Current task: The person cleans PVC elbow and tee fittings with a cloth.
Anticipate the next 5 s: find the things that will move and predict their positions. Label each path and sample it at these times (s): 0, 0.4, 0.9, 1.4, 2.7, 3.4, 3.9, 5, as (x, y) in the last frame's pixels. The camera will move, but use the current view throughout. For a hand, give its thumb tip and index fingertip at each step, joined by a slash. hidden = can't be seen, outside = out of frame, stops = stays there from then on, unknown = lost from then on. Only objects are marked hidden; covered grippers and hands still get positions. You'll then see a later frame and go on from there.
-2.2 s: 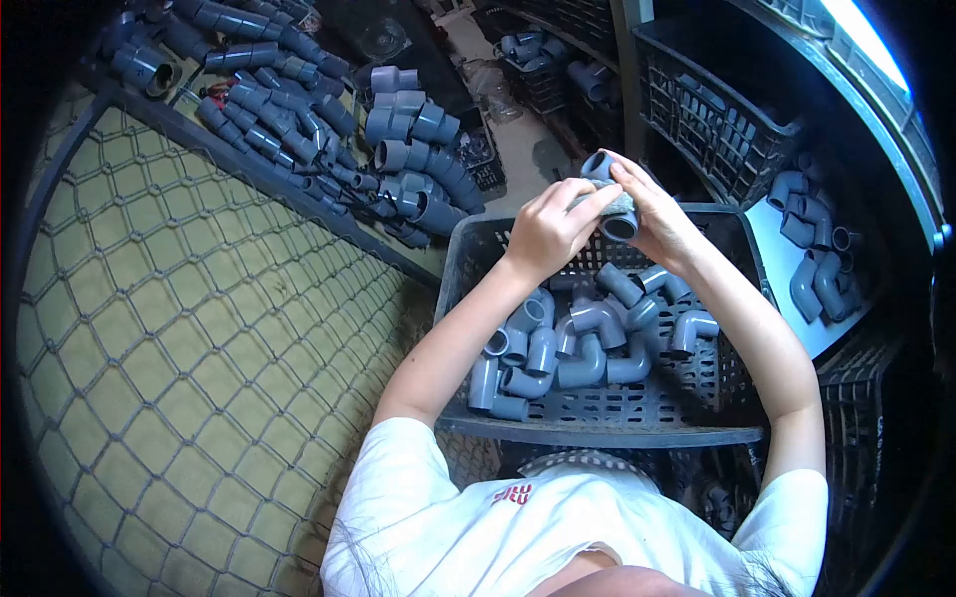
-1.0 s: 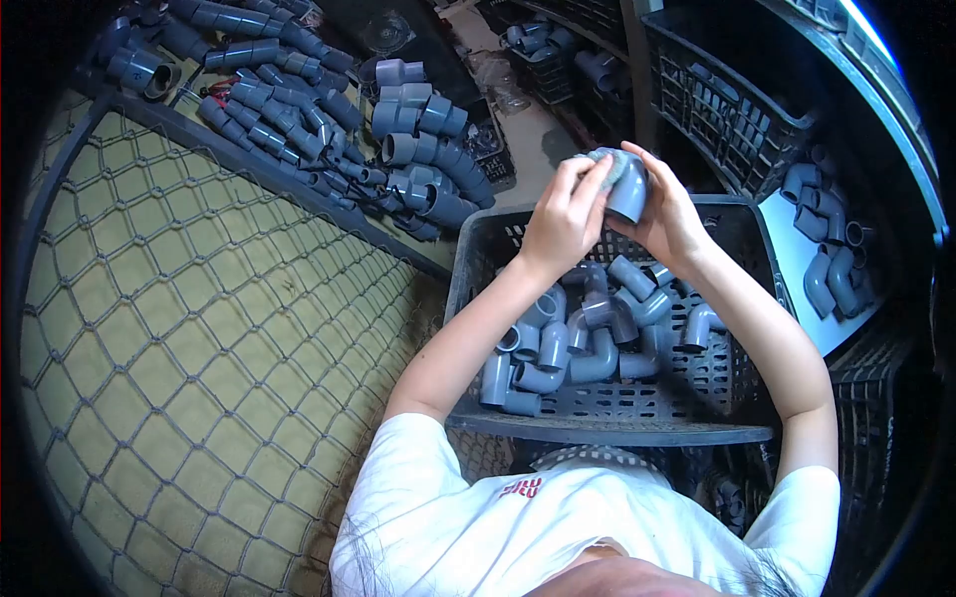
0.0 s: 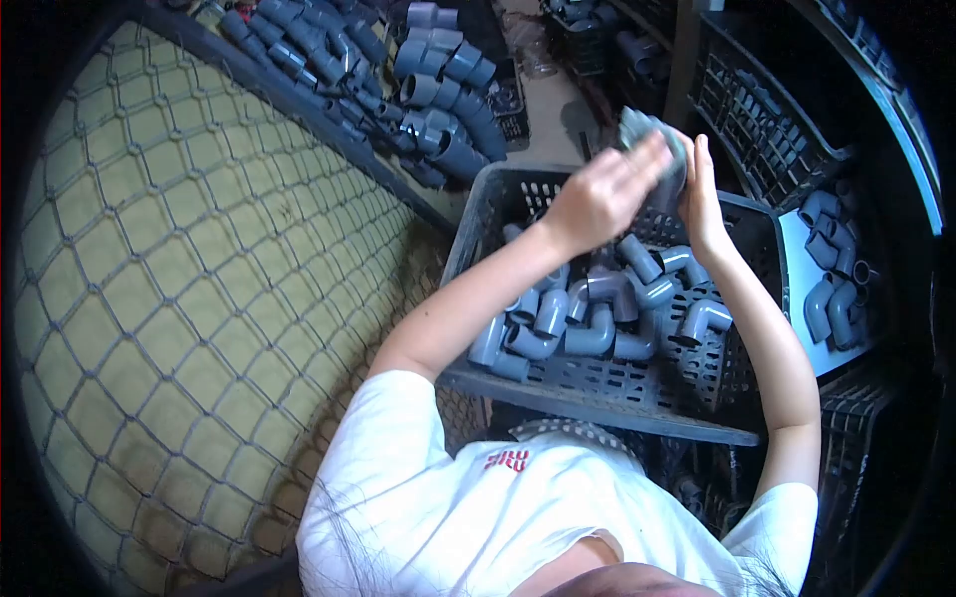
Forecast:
small green-grey cloth: (645, 134) (624, 130) (619, 137) (639, 134) (678, 192) (679, 185) (657, 171) (685, 203)
grey PVC elbow fitting: (671, 167) (652, 173) (652, 172) (648, 199) (696, 167) (682, 155) (701, 181) (688, 167)
left hand: (642, 186)/(663, 155) (631, 175)/(647, 138) (615, 172)/(623, 127) (632, 183)/(655, 151) (647, 212)/(682, 188) (641, 204)/(684, 183) (628, 198)/(671, 181) (656, 225)/(698, 211)
right hand: (707, 135)/(657, 127) (699, 142)/(650, 135) (701, 138)/(655, 130) (678, 148)/(639, 162) (710, 153)/(673, 161) (694, 152)/(665, 161) (705, 143)/(667, 160) (709, 147)/(667, 158)

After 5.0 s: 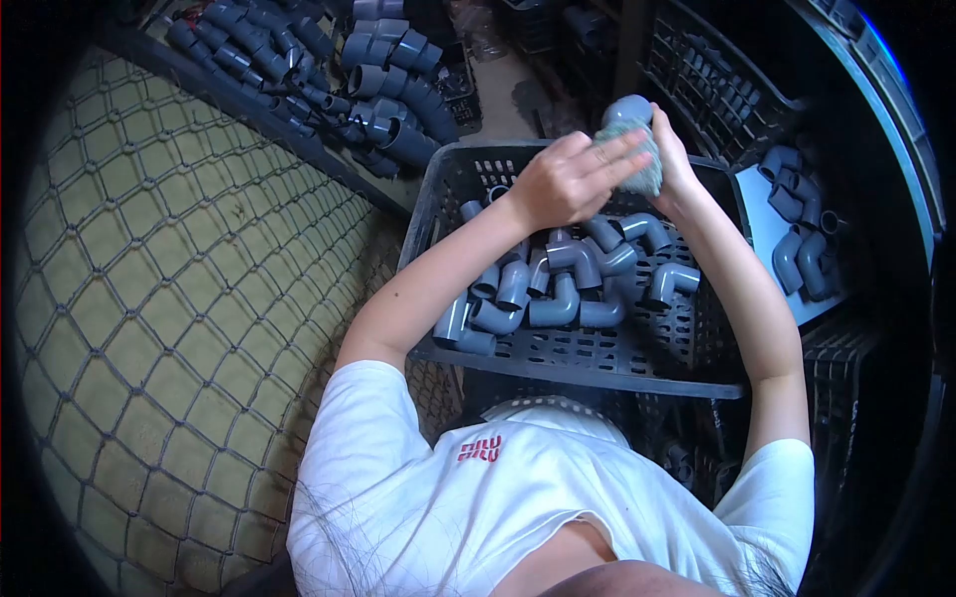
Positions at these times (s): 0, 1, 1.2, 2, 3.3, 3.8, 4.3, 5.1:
small green-grey cloth: (633, 158) (636, 225) (638, 217) (621, 201) (588, 123) (613, 101) (648, 124) (641, 146)
grey PVC elbow fitting: (630, 118) (800, 151) (831, 181) hidden hidden (817, 168) stops
grey PVC elbow fitting: (671, 278) (671, 278) (671, 278) (671, 278) (624, 248) (614, 150) (664, 109) (655, 116)
left hand: (606, 183)/(648, 164) (601, 214)/(634, 212) (601, 209)/(635, 200) (586, 194)/(616, 184) (554, 127)/(579, 104) (582, 128)/(617, 96) (610, 144)/(643, 110) (602, 155)/(632, 123)
right hand: (657, 104)/(614, 119) (819, 138)/(781, 132) (849, 174)/(841, 170) (817, 151)/(835, 162) (646, 266)/(645, 238) (625, 125)/(593, 135) (673, 111)/(628, 98) (666, 114)/(631, 119)

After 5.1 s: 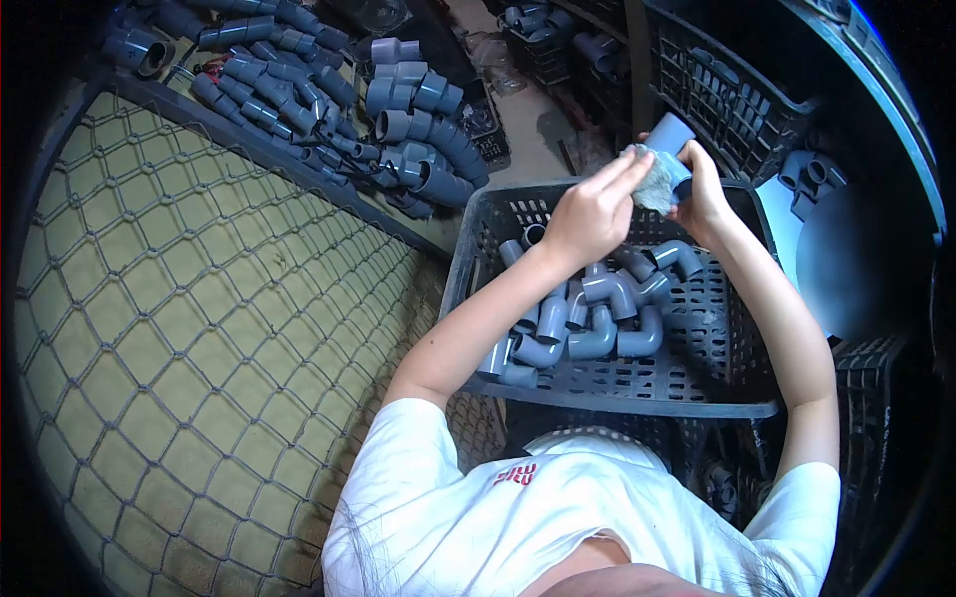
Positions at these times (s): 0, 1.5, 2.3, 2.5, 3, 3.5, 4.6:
small green-grey cloth: (657, 178) (669, 161) (624, 141) (649, 169) (650, 159) (634, 169) (661, 195)
grey PVC elbow fitting: (669, 143) (684, 126) (652, 178) (661, 155) (666, 197) (664, 196) (661, 187)
left hand: (622, 191)/(647, 156) (650, 182)/(647, 144) (618, 160)/(620, 129) (638, 190)/(649, 160) (639, 167)/(648, 142) (628, 182)/(631, 149) (667, 232)/(663, 180)
right hand: (679, 141)/(647, 150) (690, 135)/(663, 142) (668, 124)/(633, 154) (675, 120)/(643, 141) (682, 124)/(639, 167) (669, 122)/(639, 179) (664, 132)/(629, 161)

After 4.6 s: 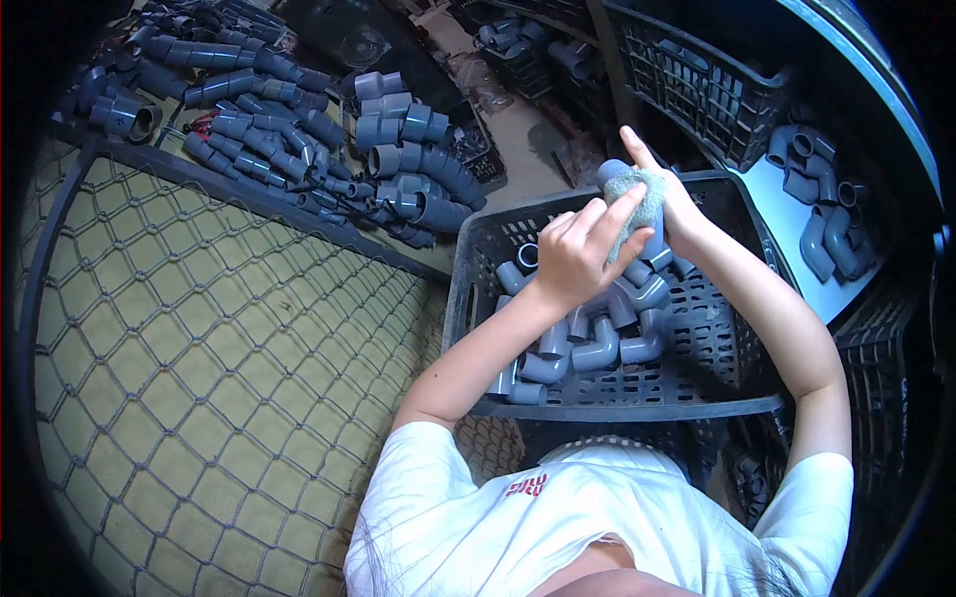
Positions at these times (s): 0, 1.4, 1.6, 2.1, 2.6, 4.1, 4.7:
small green-grey cloth: (635, 201) (602, 177) (613, 181) (604, 174) (589, 174) (584, 162) (576, 159)
grey PVC elbow fitting: (632, 194) (625, 176) (635, 190) (631, 191) (631, 182) (623, 162) (598, 157)
left hand: (647, 238)/(633, 186) (596, 206)/(626, 176) (612, 221)/(635, 180) (596, 209)/(627, 181) (586, 207)/(619, 179) (594, 187)/(577, 158) (578, 188)/(574, 151)
right hand: (633, 135)/(605, 169) (632, 139)/(608, 166) (636, 148)/(616, 172) (630, 154)/(607, 175) (622, 144)/(600, 164) (613, 151)/(629, 148) (612, 151)/(610, 154)

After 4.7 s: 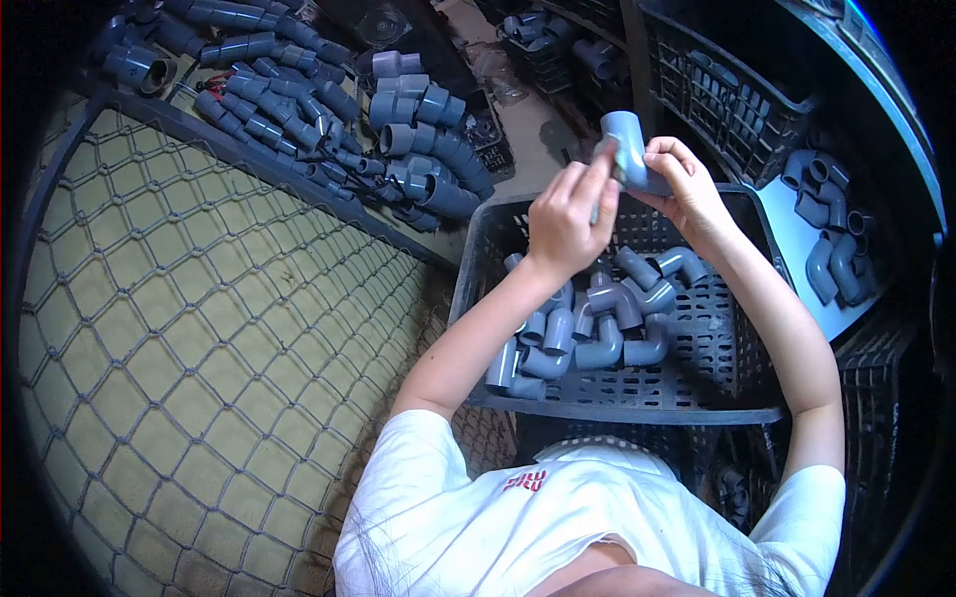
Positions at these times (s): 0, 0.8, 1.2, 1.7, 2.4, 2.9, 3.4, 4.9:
small green-grey cloth: (611, 155) (620, 165) (615, 152) (616, 160) (581, 160) (574, 119) (487, 112) (592, 263)
grey PVC elbow fitting: (630, 157) (636, 162) (634, 151) (644, 153) (631, 188) (659, 164) (809, 206) (786, 204)
left hand: (610, 184)/(609, 147) (624, 192)/(622, 147) (614, 181)/(622, 142) (603, 187)/(633, 155) (588, 193)/(622, 177) (570, 145)/(575, 106) (484, 101)/(483, 70) (589, 270)/(595, 259)
right hand: (646, 152)/(642, 155) (644, 153)/(624, 158) (649, 144)/(618, 159) (666, 139)/(630, 164) (643, 166)/(609, 196) (675, 138)/(641, 178) (802, 215)/(822, 208) outside

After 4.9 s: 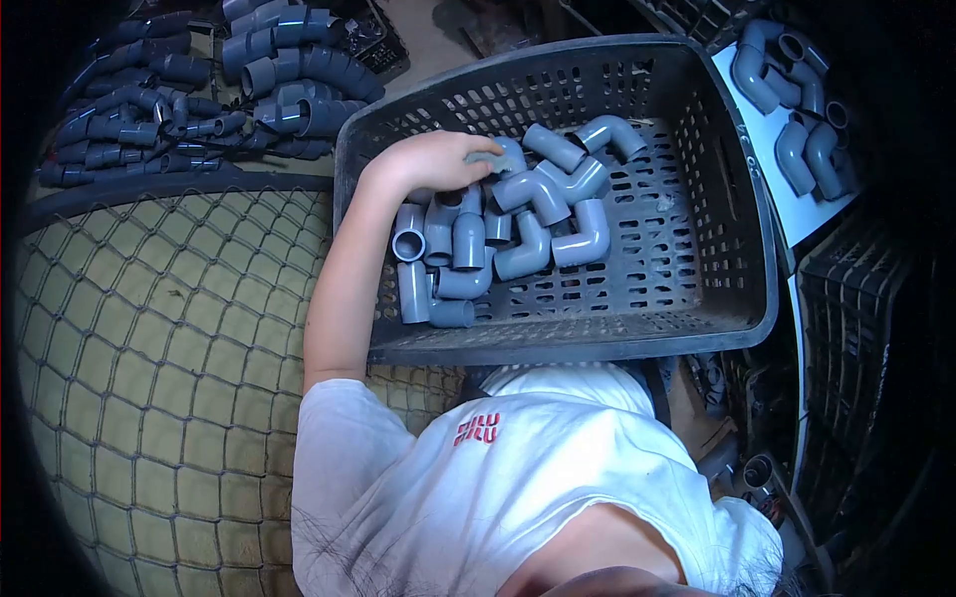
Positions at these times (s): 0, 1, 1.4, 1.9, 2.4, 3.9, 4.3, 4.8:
small green-grey cloth: (494, 160) (494, 165) (494, 164) (489, 140) (482, 107) (534, 82) (525, 71) (586, 79)
purplish-grey PVC elbow fitting: (533, 191) (533, 191) (533, 191) (545, 198) (553, 98) (576, 94) (585, 64) (573, 50)
left hand: (490, 171)/(498, 152) (491, 174)/(498, 152) (492, 177)/(501, 157) (529, 223)/(519, 176) (524, 145)/(500, 90) (531, 101)/(537, 46) (532, 101)/(538, 47) (566, 107)/(591, 56)
right hand: (687, 504)/(681, 505) (674, 503)/(665, 503) (661, 494)/(652, 494) (680, 481)/(669, 479) (733, 490)/(713, 494) (553, 22)/(519, 52) (597, 13)/(537, 38) (582, 0)/(548, 31)

